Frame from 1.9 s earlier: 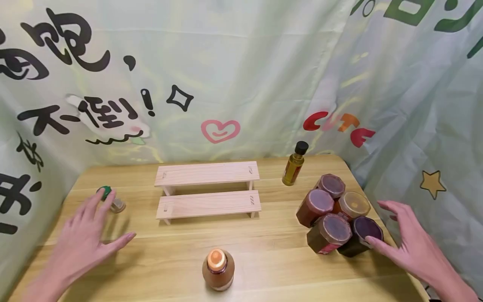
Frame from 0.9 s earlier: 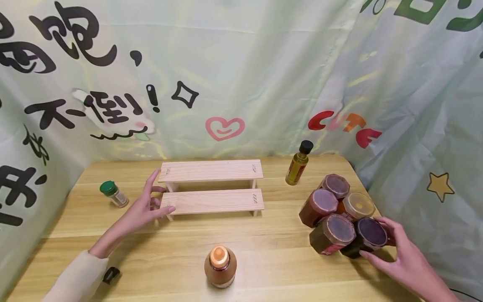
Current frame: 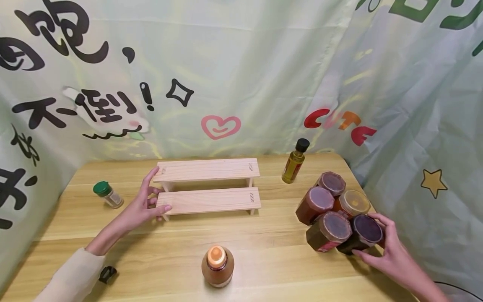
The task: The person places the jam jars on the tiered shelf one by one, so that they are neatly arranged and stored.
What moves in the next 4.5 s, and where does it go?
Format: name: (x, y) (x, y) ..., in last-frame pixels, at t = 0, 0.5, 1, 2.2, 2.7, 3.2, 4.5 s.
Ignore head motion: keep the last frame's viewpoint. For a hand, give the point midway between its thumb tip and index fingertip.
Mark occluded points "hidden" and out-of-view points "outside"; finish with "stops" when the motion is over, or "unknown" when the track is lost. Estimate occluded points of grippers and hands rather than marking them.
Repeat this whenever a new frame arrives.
dark purple jam jar with white label: (361, 235) (361, 237) (374, 233) (362, 174) (320, 152) (281, 143) (202, 152)
right hand: (371, 236) (371, 237) (386, 233) (374, 173) (329, 147) (288, 138) (205, 147)

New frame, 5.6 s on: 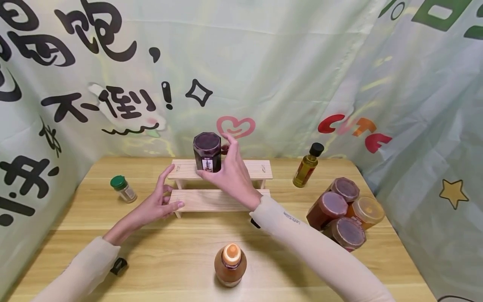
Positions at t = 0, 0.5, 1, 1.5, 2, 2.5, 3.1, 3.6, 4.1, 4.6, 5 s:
brown jam jar with pink label: (346, 233) (346, 233) (346, 233) (346, 233) (346, 233) (346, 233) (346, 233) (359, 233) (358, 237) stops
right hand: (214, 152) (238, 151) (277, 155) (317, 172) (348, 200) (360, 230) (355, 237) (352, 237) (351, 238) (350, 240) (350, 235)

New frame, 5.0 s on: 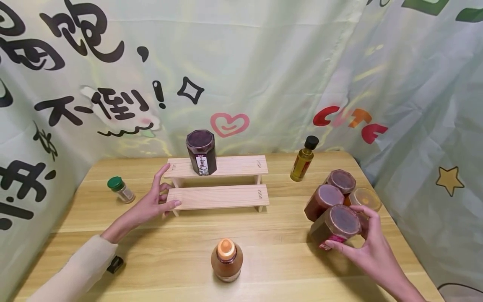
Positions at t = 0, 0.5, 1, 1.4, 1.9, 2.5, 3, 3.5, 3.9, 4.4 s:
brown jam jar with pink label: (334, 227) (326, 215) (312, 193) (294, 176) (276, 166) (254, 154) (247, 151) (243, 151) stops
right hand: (346, 227) (338, 214) (322, 189) (303, 172) (283, 160) (259, 148) (251, 143) (248, 145) (250, 146) (267, 145)

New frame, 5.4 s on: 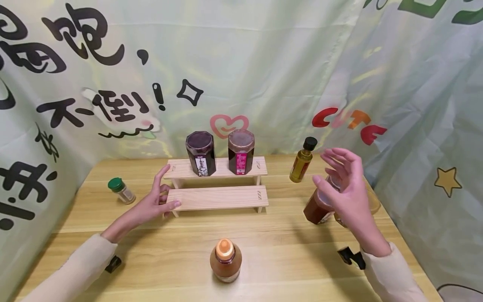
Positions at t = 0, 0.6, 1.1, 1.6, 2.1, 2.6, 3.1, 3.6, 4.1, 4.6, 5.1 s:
orange jam jar: (353, 208) (353, 208) (353, 208) (358, 208) (357, 209) (357, 211) (364, 214) (367, 206) (366, 199) (337, 193) (297, 187)
right hand: (328, 164) (361, 183) (373, 195) (369, 202) (367, 205) (369, 206) (378, 209) (384, 202) (383, 193) (351, 185) (308, 181)

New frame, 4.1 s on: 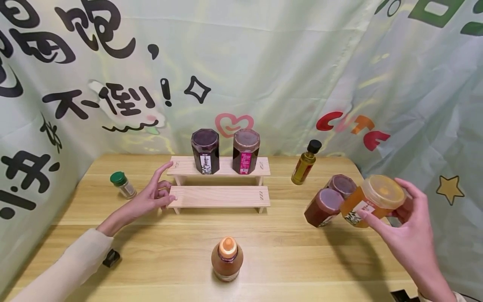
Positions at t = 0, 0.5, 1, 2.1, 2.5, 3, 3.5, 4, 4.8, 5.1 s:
orange jam jar: (371, 201) (342, 194) (303, 188) (232, 187) (211, 190) (194, 189) (190, 186) stops
right hand: (386, 197) (355, 188) (312, 182) (237, 186) (215, 187) (198, 187) (197, 184) (194, 184) (212, 182) (225, 181)

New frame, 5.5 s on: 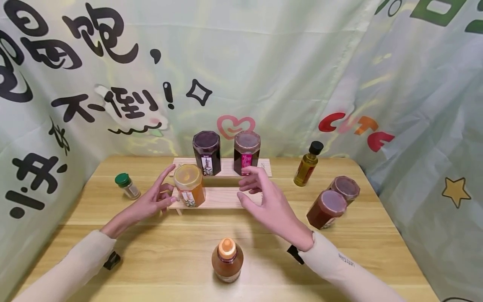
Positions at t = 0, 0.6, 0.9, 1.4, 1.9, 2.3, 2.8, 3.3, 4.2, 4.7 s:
red jam jar: (326, 210) (326, 210) (326, 210) (326, 210) (326, 210) (328, 210) (327, 211) (320, 217) (304, 205) (283, 196)
right hand: (244, 183) (280, 191) (303, 197) (332, 203) (335, 207) (332, 206) (331, 207) (324, 213) (309, 200) (288, 191)

